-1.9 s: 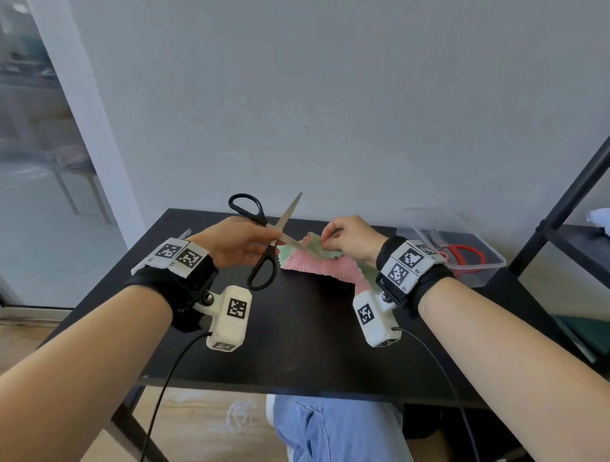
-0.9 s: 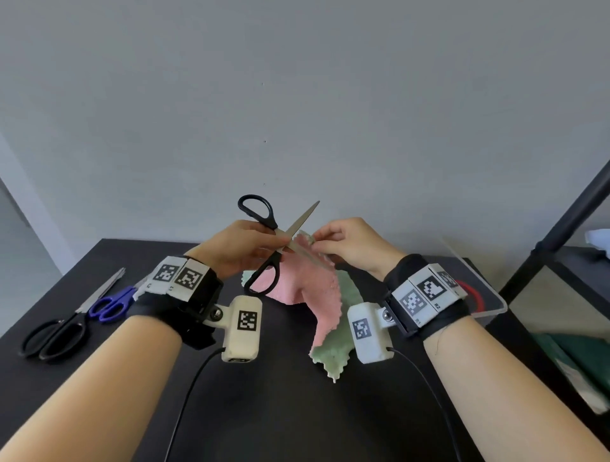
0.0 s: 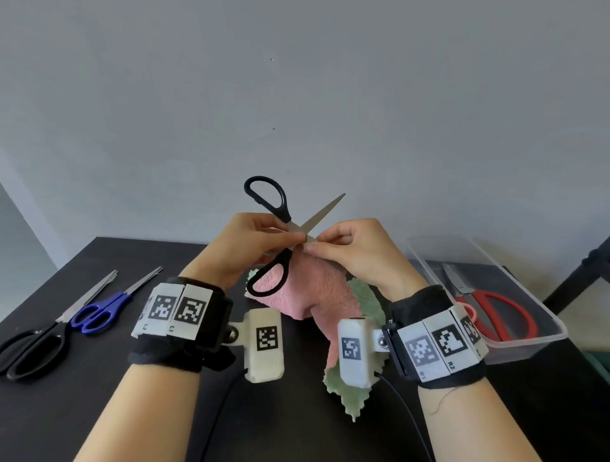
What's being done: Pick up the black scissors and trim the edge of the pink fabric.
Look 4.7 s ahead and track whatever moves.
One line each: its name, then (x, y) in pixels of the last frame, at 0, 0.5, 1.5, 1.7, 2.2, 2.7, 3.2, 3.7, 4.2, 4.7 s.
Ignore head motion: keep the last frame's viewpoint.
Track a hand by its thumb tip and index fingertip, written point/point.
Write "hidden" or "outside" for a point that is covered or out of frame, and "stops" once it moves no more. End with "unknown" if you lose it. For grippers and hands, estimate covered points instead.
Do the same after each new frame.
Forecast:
black-handled scissors: (299, 233) (308, 238) (301, 230) (298, 229) (293, 227) (286, 227) (282, 226) (278, 225) (289, 233) (293, 228)
left hand: (304, 236)/(296, 239) (310, 238)/(306, 242) (300, 229)/(299, 235) (297, 228)/(296, 234) (292, 227)/(293, 231) (285, 225)/(288, 231) (282, 226)/(285, 231) (277, 223)/(280, 229) (294, 235)/(292, 242) (298, 229)/(296, 237)
right hand: (303, 244)/(311, 245) (313, 247)/(313, 247) (314, 245)/(316, 244) (315, 246)/(316, 243) (317, 247)/(318, 246) (315, 250)/(318, 249) (318, 254)/(320, 249) (324, 256)/(325, 250) (331, 232)/(329, 228) (306, 237)/(303, 231)

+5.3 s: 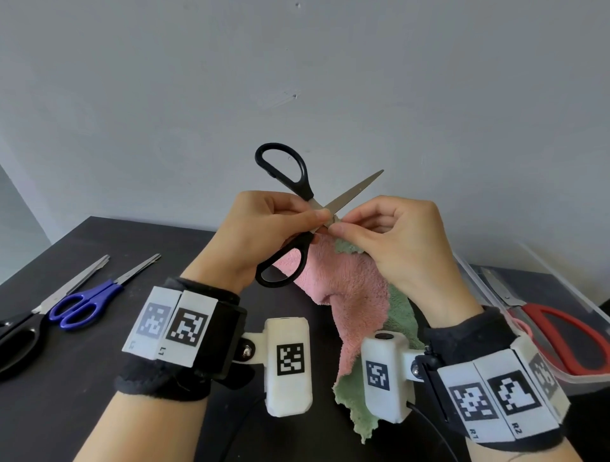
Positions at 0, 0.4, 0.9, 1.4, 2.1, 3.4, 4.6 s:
black-handled scissors: (324, 213) (314, 209) (303, 209) (303, 208) (303, 205) (319, 190) (291, 192)
pink and green cloth: (355, 301) (358, 300) (352, 302) (352, 301) (354, 298) (339, 294) (338, 293)
left hand: (327, 213)/(324, 223) (319, 208)/(315, 217) (305, 207)/(304, 215) (304, 205)/(305, 215) (302, 205)/(307, 212) (318, 198)/(329, 197) (289, 195)/(298, 193)
right hand: (328, 226)/(339, 223) (332, 237)/(342, 226) (336, 240)/(333, 225) (342, 237)/(341, 234) (349, 225)/(351, 224) (330, 204)/(323, 199) (338, 202)/(330, 204)

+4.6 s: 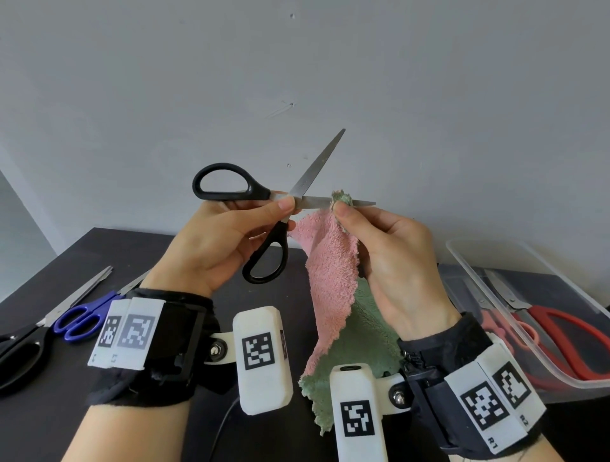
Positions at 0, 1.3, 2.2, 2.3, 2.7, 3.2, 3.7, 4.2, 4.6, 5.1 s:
black-handled scissors: (290, 200) (293, 210) (251, 200) (261, 197) (299, 193) (316, 204) (310, 205) (306, 203) (309, 203) (299, 199)
pink and green cloth: (339, 300) (341, 303) (361, 291) (355, 291) (335, 291) (342, 287) (340, 288) stops
left hand: (287, 203)/(297, 201) (294, 214)/(301, 209) (250, 199)/(260, 200) (259, 197)/(271, 198) (297, 194)/(306, 191) (316, 210)/(323, 206) (309, 212)/(319, 208) (304, 208)/(315, 204) (306, 208)/(320, 206) (297, 203)/(307, 198)
right hand: (336, 209)/(329, 211) (346, 212)/(341, 221) (381, 193)/(377, 195) (371, 198)/(364, 202) (342, 214)/(327, 200) (336, 207)/(331, 202) (343, 208)/(353, 203) (329, 209)/(319, 210) (332, 206)/(319, 205) (343, 202)/(324, 213)

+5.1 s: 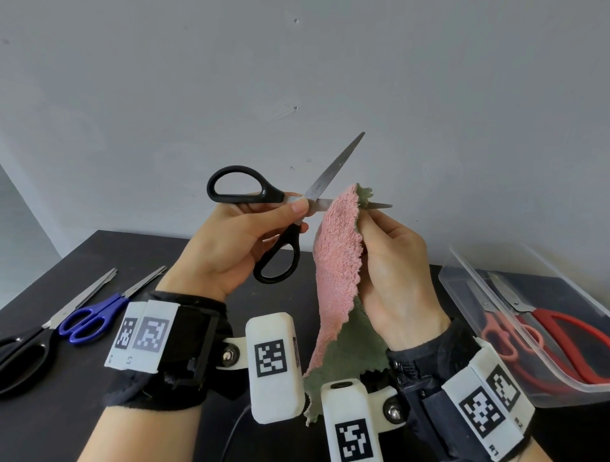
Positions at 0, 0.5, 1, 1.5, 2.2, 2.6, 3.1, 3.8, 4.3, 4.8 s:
black-handled scissors: (304, 203) (298, 200) (287, 197) (280, 191) (288, 254) (301, 265) (299, 263) (288, 263) (274, 264) (255, 233)
pink and green cloth: (341, 291) (342, 287) (343, 285) (352, 285) (356, 301) (351, 321) (349, 319) (359, 325) (360, 323) (363, 299)
left hand: (302, 206)/(312, 202) (296, 204)/(305, 200) (284, 200)/(294, 196) (280, 189)/(287, 193) (298, 254)/(294, 255) (310, 269)/(303, 264) (305, 267)/(300, 260) (297, 267)/(287, 260) (282, 269)/(275, 264) (267, 234)/(256, 242)
right hand: (347, 206)/(329, 216) (350, 205)/(335, 211) (357, 205)/(342, 205) (372, 199)/(362, 200) (354, 228)/(354, 215) (311, 258)/(307, 255) (307, 267)/(304, 255) (326, 259)/(321, 260) (328, 259)/(320, 257) (361, 217)/(355, 215)

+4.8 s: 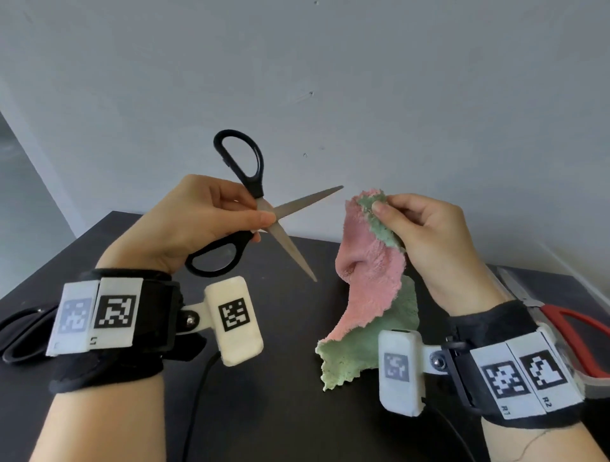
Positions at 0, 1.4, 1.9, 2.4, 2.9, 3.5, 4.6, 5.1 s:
black-handled scissors: (269, 216) (311, 213) (303, 216) (298, 217) (292, 212) (287, 206) (276, 215) (272, 225)
pink and green cloth: (372, 286) (343, 292) (343, 295) (350, 287) (369, 271) (361, 280) (352, 304) (351, 305)
left hand: (280, 217)/(270, 225) (316, 214)/(308, 221) (310, 218)/(300, 221) (306, 219)/(292, 226) (301, 209)/(294, 213) (294, 202)/(294, 201) (261, 247)/(282, 206) (226, 241)/(281, 221)
right hand: (373, 205)/(367, 202) (323, 218)/(318, 214) (329, 213)/(318, 216) (347, 204)/(336, 210) (384, 184)/(374, 192) (372, 198)/(363, 201) (361, 249)/(353, 246) (362, 253)/(354, 249)

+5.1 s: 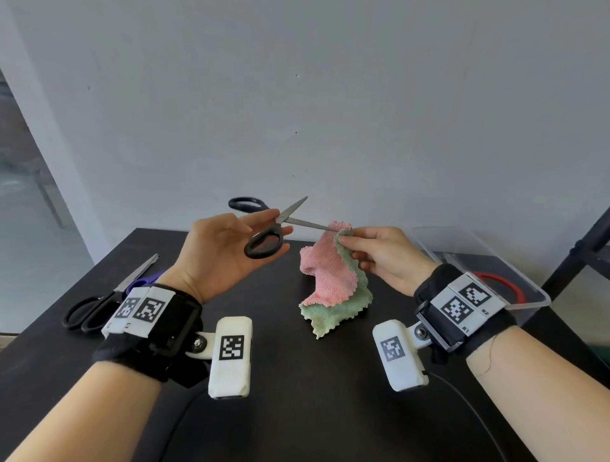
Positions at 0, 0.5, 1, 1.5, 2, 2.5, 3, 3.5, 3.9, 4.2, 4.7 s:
black-handled scissors: (279, 219) (291, 229) (300, 244) (306, 250) (303, 252) (298, 248) (295, 252) (282, 240) (298, 247) (297, 251) (278, 258)
pink and green cloth: (335, 278) (334, 279) (333, 288) (333, 295) (337, 298) (336, 297) (335, 299) (334, 293) (337, 302) stops
left hand: (254, 227)/(283, 219) (286, 228)/(274, 222) (303, 248)/(294, 248) (310, 254)/(302, 254) (303, 254)/(299, 257) (300, 248)/(291, 253) (296, 249)/(293, 256) (283, 231)/(284, 236) (300, 244)/(291, 251) (299, 246)/(291, 255) (283, 253)/(279, 259)
right hand: (340, 240)/(334, 239) (339, 233)/(329, 238) (317, 244)/(311, 246) (314, 259)/(311, 254) (317, 264)/(313, 259) (318, 265)/(314, 261) (323, 268)/(320, 266) (345, 270)/(341, 272) (322, 260)/(312, 255) (310, 269)/(309, 266) (340, 272)/(336, 263)

